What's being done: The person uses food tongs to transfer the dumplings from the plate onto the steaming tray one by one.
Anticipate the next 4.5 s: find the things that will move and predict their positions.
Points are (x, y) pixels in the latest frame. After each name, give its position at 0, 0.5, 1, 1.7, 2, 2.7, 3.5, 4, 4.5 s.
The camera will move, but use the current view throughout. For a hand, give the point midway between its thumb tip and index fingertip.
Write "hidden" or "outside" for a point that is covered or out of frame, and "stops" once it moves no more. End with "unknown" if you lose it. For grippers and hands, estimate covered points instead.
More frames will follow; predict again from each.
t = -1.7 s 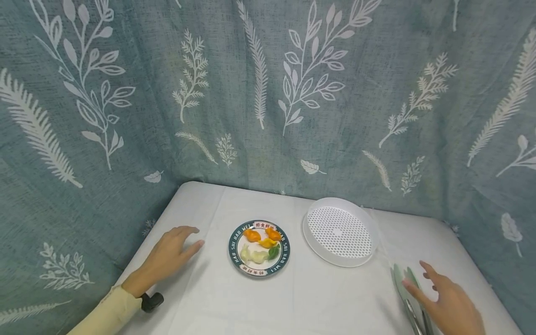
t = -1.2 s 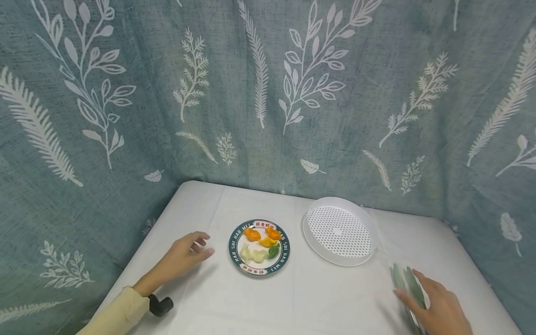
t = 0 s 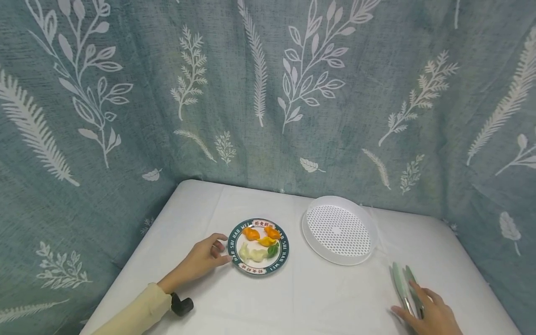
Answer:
metal tongs with mint green tips: (414, 301) (414, 301) (413, 301) (412, 291) (409, 282) (390, 274) (373, 269) (361, 269) (348, 267)
right hand: (403, 290) (414, 300) (412, 302) (412, 287) (410, 281) (393, 273) (373, 269) (361, 269) (350, 267)

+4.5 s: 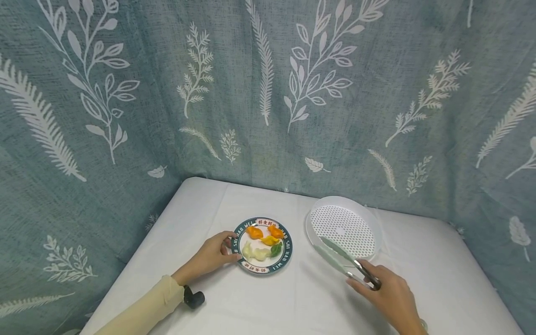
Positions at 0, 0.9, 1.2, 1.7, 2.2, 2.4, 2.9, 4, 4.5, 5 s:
metal tongs with mint green tips: (353, 268) (328, 267) (320, 267) (310, 265) (311, 265) (313, 265) (305, 265) (306, 265) (305, 263) (300, 262)
right hand: (354, 268) (331, 269) (323, 266) (314, 265) (315, 264) (316, 263) (309, 267) (310, 266) (310, 268) (304, 262)

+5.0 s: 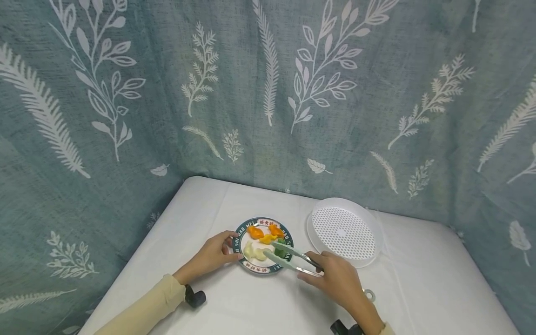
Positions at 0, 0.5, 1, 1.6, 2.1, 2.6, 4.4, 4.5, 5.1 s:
metal tongs with mint green tips: (301, 262) (292, 262) (292, 264) (293, 264) (308, 260) (332, 251) (370, 253) (370, 253) (373, 250)
pale cream dumpling: (260, 254) (260, 254) (261, 254) (262, 250) (276, 242) (302, 229) (344, 234) (344, 234) (341, 238)
right hand: (306, 263) (300, 262) (298, 264) (302, 264) (313, 260) (336, 250) (376, 256) stops

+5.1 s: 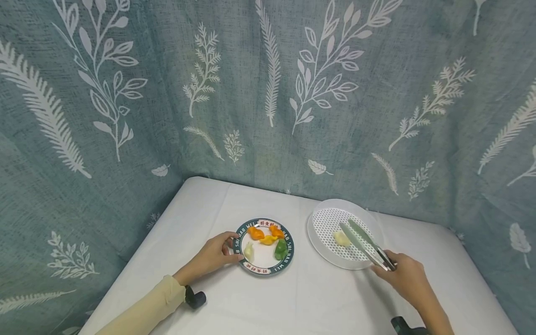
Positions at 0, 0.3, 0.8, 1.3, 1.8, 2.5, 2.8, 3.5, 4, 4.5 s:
metal tongs with mint green tips: (374, 251) (357, 252) (323, 262) (299, 268) (285, 269) (282, 268) (282, 268) (279, 267) (283, 267) (299, 260)
pale cream dumpling: (249, 252) (249, 252) (249, 252) (249, 252) (249, 252) (249, 252) (249, 252) (249, 247) (253, 247) (270, 238)
right hand: (377, 257) (364, 254) (330, 263) (308, 268) (294, 270) (292, 272) (292, 270) (288, 271) (292, 270) (308, 263)

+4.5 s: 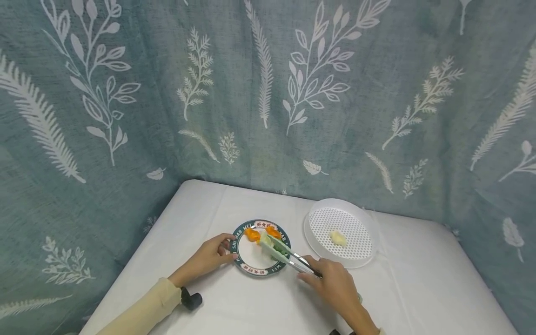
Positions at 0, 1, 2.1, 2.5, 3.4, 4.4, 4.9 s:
metal tongs with mint green tips: (295, 260) (335, 250) (372, 245) (378, 246) (376, 245) (342, 241) (315, 242)
pale cream dumpling: (265, 239) (305, 222) (348, 221) (353, 221) (352, 228) stops
right hand: (304, 263) (344, 253) (379, 251) (383, 250) (384, 252) (351, 244) (327, 245)

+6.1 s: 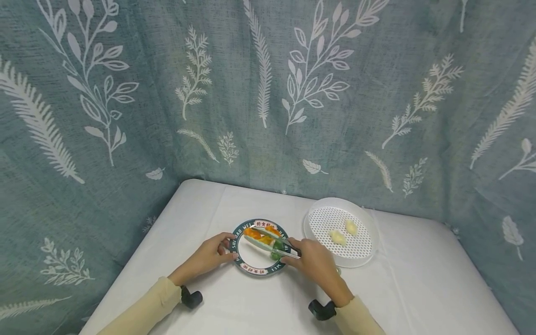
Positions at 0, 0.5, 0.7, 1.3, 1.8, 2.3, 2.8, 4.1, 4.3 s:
metal tongs with mint green tips: (279, 246) (277, 245) (277, 246) (276, 244) (281, 240) (293, 237) (307, 237) (348, 239) (353, 237)
orange dumpling: (252, 234) (252, 234) (252, 233) (251, 231) (255, 226) (265, 221) (279, 219) (322, 217) (327, 216)
right hand: (291, 248) (288, 247) (288, 247) (287, 244) (292, 241) (303, 240) (317, 240) (355, 241) (360, 241)

